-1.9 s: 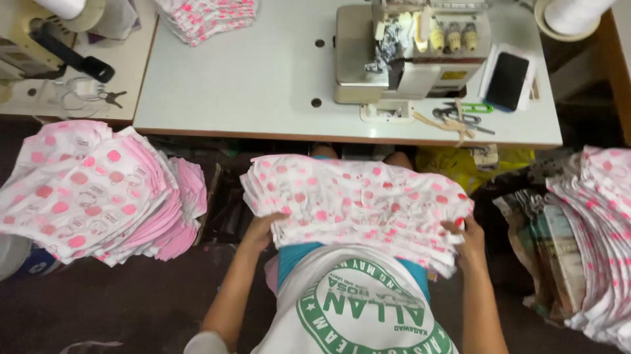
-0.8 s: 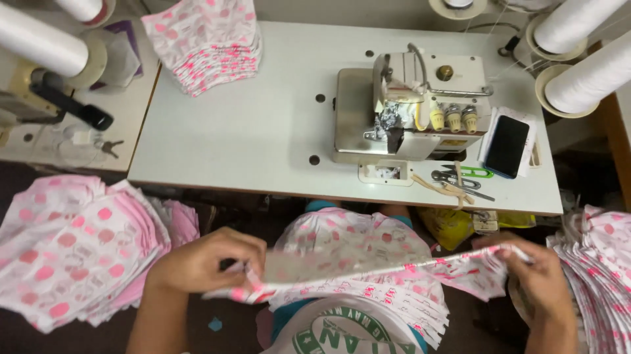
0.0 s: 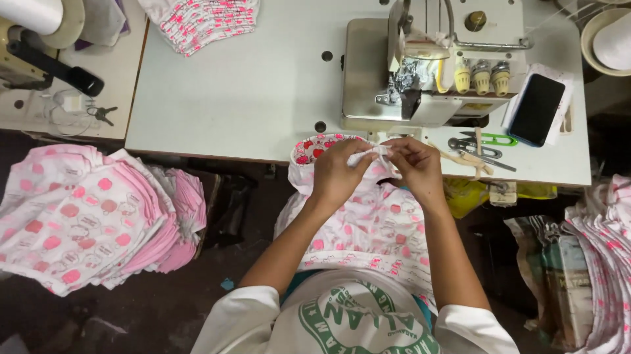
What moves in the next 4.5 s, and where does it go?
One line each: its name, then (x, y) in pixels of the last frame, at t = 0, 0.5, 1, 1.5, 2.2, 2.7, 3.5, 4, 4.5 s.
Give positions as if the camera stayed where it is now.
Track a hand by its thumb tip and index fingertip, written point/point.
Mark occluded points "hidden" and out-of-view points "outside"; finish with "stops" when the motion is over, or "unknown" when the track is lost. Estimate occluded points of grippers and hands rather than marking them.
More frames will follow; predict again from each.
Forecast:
white underwear with pink print: (347, 182) (383, 183) (321, 131) (322, 124) (329, 119) (337, 127) (329, 116) (331, 90) (341, 97)
left hand: (373, 155)/(370, 147) (331, 158)/(337, 139) (391, 98)/(379, 101) (383, 91)/(380, 76) (383, 109)/(395, 109) (379, 70)/(388, 29) (403, 110)/(398, 111) (381, 84)/(380, 56) (369, 156)/(387, 138)
right hand: (387, 151)/(385, 143) (495, 163)/(496, 174) (393, 101)/(393, 105) (404, 102)/(402, 106) (387, 149)/(383, 152) (386, 150)/(387, 162) (381, 164)/(378, 167) (387, 138)/(386, 143) (385, 159)/(382, 158)

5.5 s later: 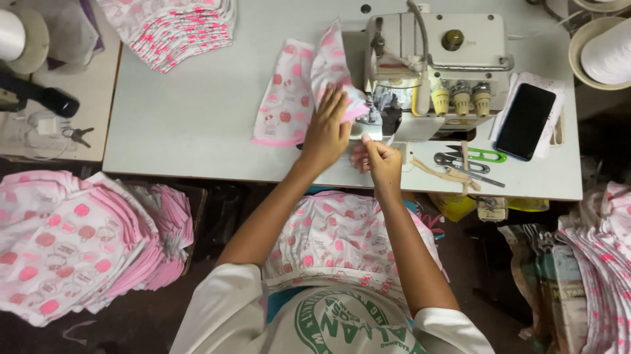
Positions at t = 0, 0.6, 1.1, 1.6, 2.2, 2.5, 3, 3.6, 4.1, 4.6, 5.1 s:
white underwear with pink print: (308, 88) (319, 172) (291, 214) (291, 248) (290, 242) (329, 202) (259, 184) (215, 114) stops
white underwear with pink print: hidden hidden hidden hidden hidden hidden hidden (325, 242) (341, 248) (318, 283) (320, 227)
left hand: (345, 121)/(349, 97) (368, 199)/(366, 170) (303, 146)/(302, 137) (335, 198)/(331, 158) (285, 246)/(263, 218) (280, 253)/(256, 219) (164, 155)/(175, 152) (261, 243)/(260, 244) (282, 234)/(285, 236) (183, 279)/(204, 288) (341, 192)/(337, 182)
right hand: (364, 136)/(355, 149) (384, 153)/(376, 165) (337, 266)/(334, 266) (329, 191)/(333, 202) (370, 217)/(376, 216) (386, 216)/(398, 189) (284, 124)/(295, 124) (341, 195)/(340, 188) (388, 288)/(401, 276) (470, 218)/(469, 207) (357, 190)/(353, 176)

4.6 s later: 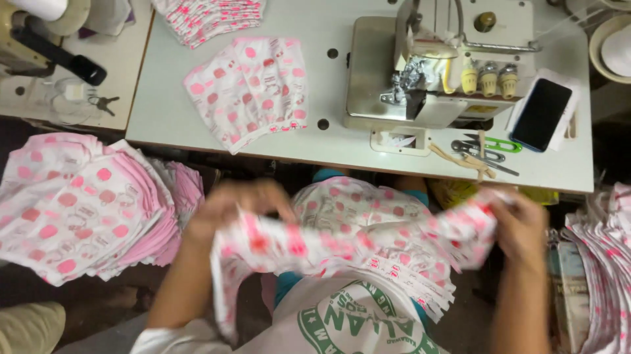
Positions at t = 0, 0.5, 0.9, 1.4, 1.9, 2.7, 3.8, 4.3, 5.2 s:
white underwear with pink print: (345, 246) (345, 198) (356, 197) (337, 128) (320, 120) (316, 116) (343, 123) (329, 109) (346, 98)
left hand: (236, 211)/(254, 224) (368, 164)/(365, 153) (386, 175)/(382, 162) (379, 71)/(369, 68) (391, 95)/(388, 91) (389, 115)/(401, 115) (383, 70)/(386, 62) (412, 120)/(415, 115) (365, 176)/(382, 157)
right hand: (489, 199)/(488, 190) (383, 164)/(381, 149) (393, 163)/(395, 157) (398, 104)/(400, 103) (410, 102)/(408, 107) (396, 144)/(400, 144) (386, 154)/(385, 155) (385, 160)/(386, 163) (386, 161)/(381, 165)

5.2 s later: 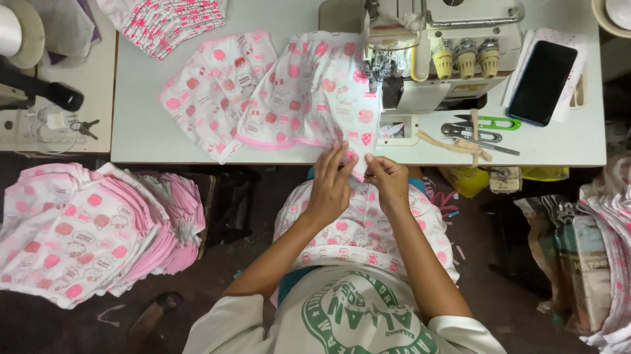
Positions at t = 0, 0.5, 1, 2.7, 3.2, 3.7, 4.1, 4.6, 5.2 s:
white underwear with pink print: (315, 96) (317, 87) (305, 63) (342, 216) (295, 179) (261, 198) (185, 69) (213, 103) (213, 103)
left hand: (344, 177)/(359, 156) (342, 142)/(365, 127) (344, 83)/(360, 60) unknown
right hand: (368, 156)/(364, 160) (375, 139)/(372, 145) (374, 103)/(377, 129) (351, 192)/(349, 193) (340, 157)/(329, 132) (285, 116)/(296, 109) (255, 112)/(244, 102) (402, 239)/(397, 235) (390, 267)/(402, 255)

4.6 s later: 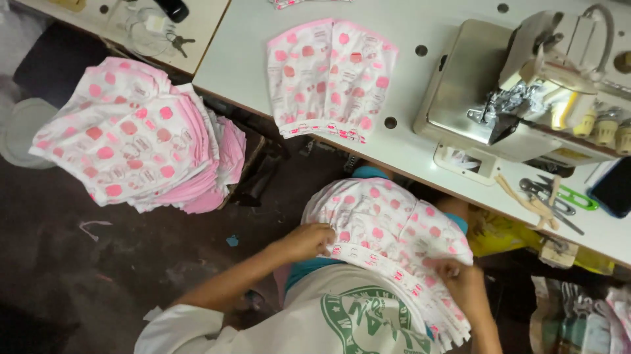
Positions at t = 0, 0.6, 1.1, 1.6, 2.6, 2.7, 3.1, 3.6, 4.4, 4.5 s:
white underwear with pink print: (386, 236) (393, 242) (422, 258) (409, 212) (420, 143) (391, 121) (394, 121) (397, 112) (420, 125) (421, 127)
left hand: (327, 251)/(329, 246) (340, 215)/(341, 220) (328, 243)/(323, 235) (447, 186)/(450, 170) (458, 88)/(459, 78) (473, 110)/(471, 106) (478, 113)/(479, 103) (470, 128)/(481, 128) (484, 83)/(510, 38) (477, 88)/(502, 39)
right hand: (435, 268)/(431, 263) (413, 290)/(425, 283) (553, 298)/(562, 296) (459, 174)/(462, 167) (487, 128)/(487, 127) (490, 122)/(488, 123) (494, 128)/(492, 128) (459, 157)/(458, 162) (458, 159)/(460, 169) (463, 160)/(460, 168)

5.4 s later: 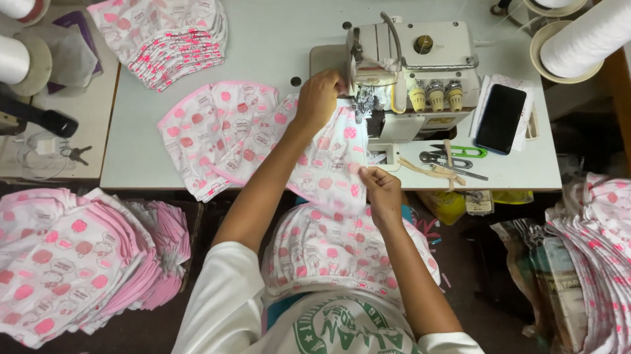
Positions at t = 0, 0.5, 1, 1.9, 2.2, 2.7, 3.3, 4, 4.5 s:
white underwear with pink print: (320, 157) (295, 145) (297, 130) (307, 127) (300, 109) (314, 113) (324, 181) (312, 233) (332, 237)
left hand: (340, 91)/(341, 92) (363, 145)/(364, 143) (351, 128)/(343, 99) (338, 176)/(356, 165) (334, 139)/(353, 127) (335, 143)/(330, 120) (371, 199)/(362, 171) (392, 154)/(392, 138) (438, 165)/(434, 161)
right hand: (360, 169)/(358, 178) (360, 176)/(354, 180) (359, 173)/(355, 182) (363, 177)/(372, 181) (364, 137)/(375, 149) (346, 140)/(342, 154) (377, 145)/(373, 155) (356, 190)/(351, 175) (362, 190)/(357, 191)

